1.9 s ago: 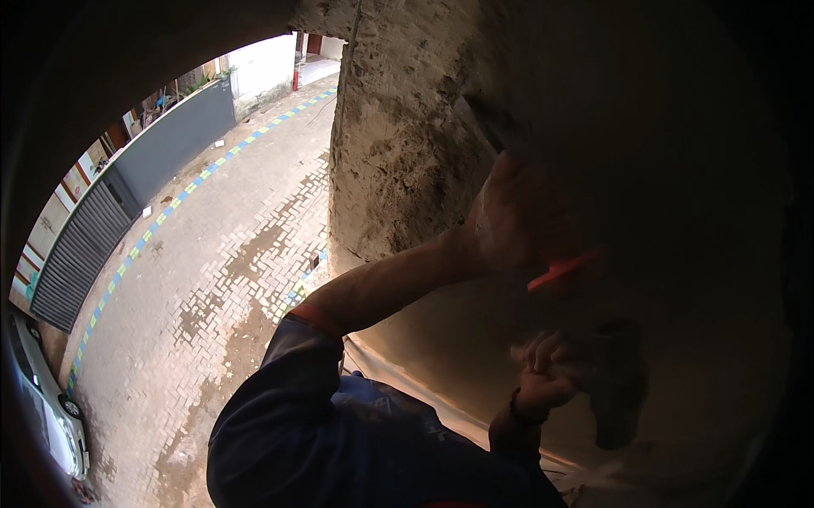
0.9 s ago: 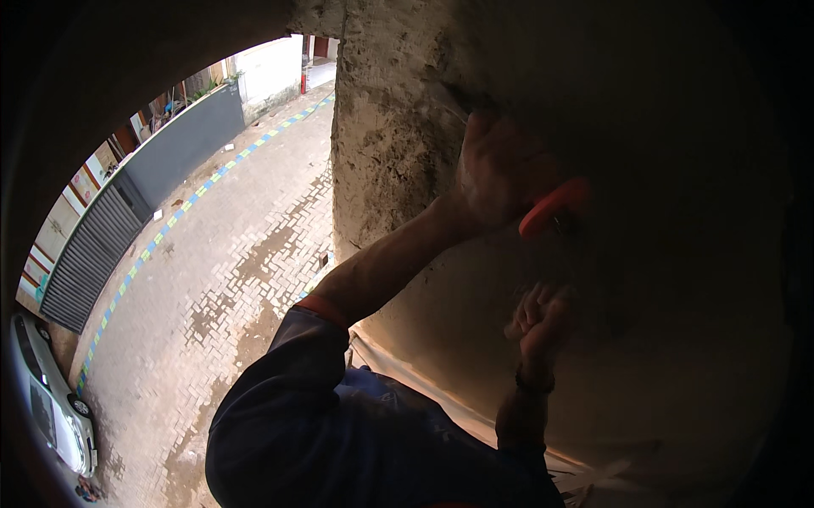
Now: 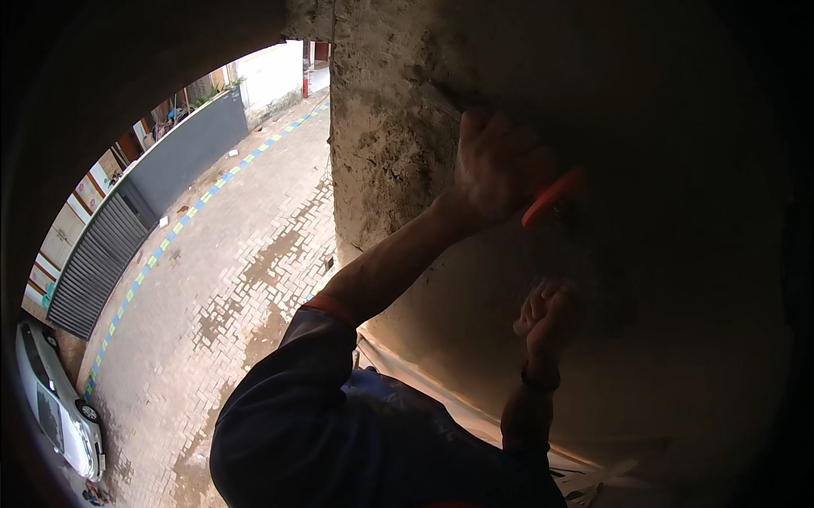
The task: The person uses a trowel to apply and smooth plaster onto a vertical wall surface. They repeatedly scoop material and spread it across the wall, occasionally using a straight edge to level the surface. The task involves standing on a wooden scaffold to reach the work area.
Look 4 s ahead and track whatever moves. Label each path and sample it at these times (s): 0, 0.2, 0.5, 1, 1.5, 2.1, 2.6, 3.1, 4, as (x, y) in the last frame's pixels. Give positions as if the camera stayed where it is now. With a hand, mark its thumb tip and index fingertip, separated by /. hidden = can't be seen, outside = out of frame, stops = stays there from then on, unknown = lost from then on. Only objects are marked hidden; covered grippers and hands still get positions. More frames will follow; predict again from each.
steel chisel with orange hand guard: (548, 197) (553, 199) (526, 195) (530, 221) (498, 181) (513, 231) (560, 197) (559, 190) (539, 255)
club hammer with wooden handle: (579, 286) (635, 378) (562, 278) (602, 358) (549, 289) (567, 377) (613, 364) (577, 275) (611, 345)
left hand: (561, 186)/(541, 167) (565, 186)/(546, 165) (542, 174)/(528, 158) (551, 213)/(523, 195) (527, 184)/(500, 160) (527, 215)/(504, 198) (573, 189)/(552, 169) (571, 181)/(547, 159) (552, 227)/(538, 204)
right hand: (569, 298)/(547, 306) (605, 343)/(577, 334) (541, 288)/(527, 297) (577, 357)/(551, 342) (525, 318)/(523, 321) (533, 342)/(525, 343) (584, 353)/(564, 348) (560, 297)/(541, 296) (574, 333)/(548, 324)

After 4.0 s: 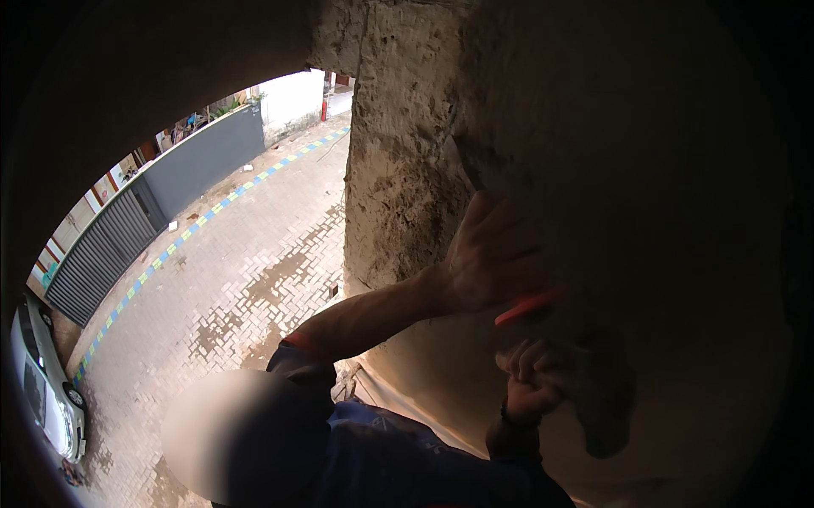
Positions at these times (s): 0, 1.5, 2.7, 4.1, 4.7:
steel chisel with orange hand guard: (527, 306) (531, 242) (579, 236) (545, 244) (515, 239)
club hammer with wooden handle: (589, 386) (594, 451) (625, 471) (609, 476) (547, 403)
left hand: (540, 281)/(528, 261) (536, 226)/(517, 204) (590, 227)/(568, 197) (552, 229)/(536, 209) (518, 196)/(502, 179)
right hand: (555, 375)/(532, 366) (550, 376)/(541, 367) (614, 460)/(591, 418) (593, 451)/(567, 432) (531, 373)/(512, 376)

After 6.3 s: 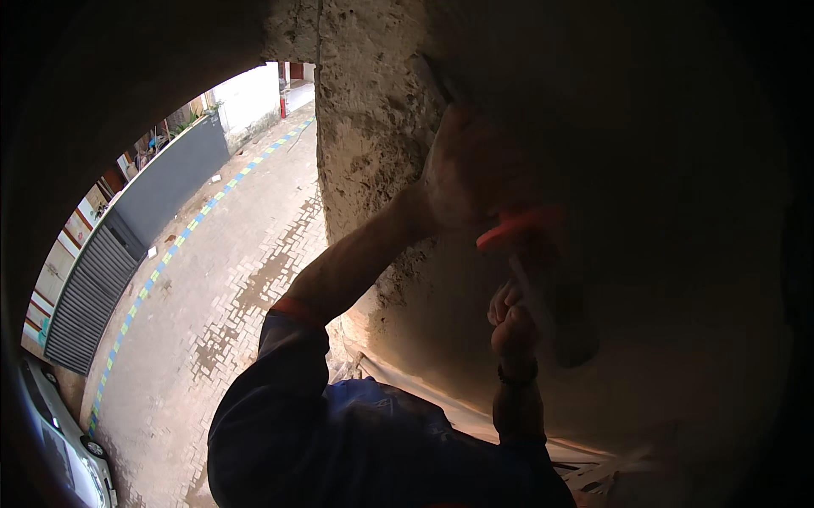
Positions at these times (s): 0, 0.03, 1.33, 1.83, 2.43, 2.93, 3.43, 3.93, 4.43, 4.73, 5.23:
steel chisel with orange hand guard: (514, 225) (512, 230) (502, 188) (507, 208) (509, 164) (514, 157) (506, 159) (508, 158) (516, 163) (513, 159) (445, 102)
club hammer with wooden handle: (549, 305) (551, 307) (536, 290) (607, 303) (590, 281) (604, 288) (646, 332) (660, 376) (674, 406) (596, 287) (550, 218)
left hand: (514, 212)/(507, 192) (514, 214)/(505, 193) (502, 158)/(475, 136) (517, 189)/(499, 166) (542, 162)/(500, 135) (531, 150)/(495, 131) (530, 145)/(498, 127) (535, 154)/(499, 129) (539, 155)/(503, 134) (538, 153)/(501, 133) (472, 98)/(444, 81)
right hand: (532, 325)/(515, 324) (536, 329)/(519, 329) (508, 304)/(505, 299) (581, 315)/(543, 294) (552, 302)/(552, 296) (571, 293)/(562, 291) (602, 318)/(582, 308) (610, 361)/(590, 343) (635, 371)/(616, 355) (591, 322)/(570, 312) (530, 249)/(525, 254)

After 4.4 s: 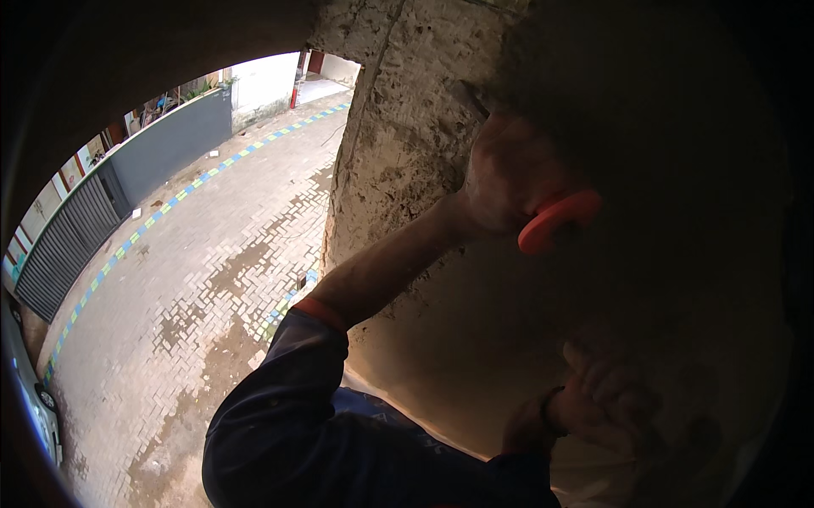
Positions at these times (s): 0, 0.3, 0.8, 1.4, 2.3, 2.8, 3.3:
steel chisel with orange hand guard: (553, 217) (549, 213) (499, 144) (567, 228) (561, 194) (551, 226) (542, 206)
club hammer with wooden handle: (649, 442) (593, 335) (561, 267) (660, 386) (629, 336) (651, 467) (641, 440)
left hand: (575, 215)/(549, 190) (572, 212)/(545, 186) (524, 146)/(504, 124) (568, 211)/(556, 197) (576, 194)/(559, 168) (570, 220)/(544, 200) (560, 196)/(547, 175)
right hand: (618, 410)/(603, 395) (585, 365)/(566, 353) (540, 292)/(532, 295) (630, 394)/(605, 366) (581, 334)/(569, 333) (631, 458)/(622, 415) (597, 388)/(583, 374)

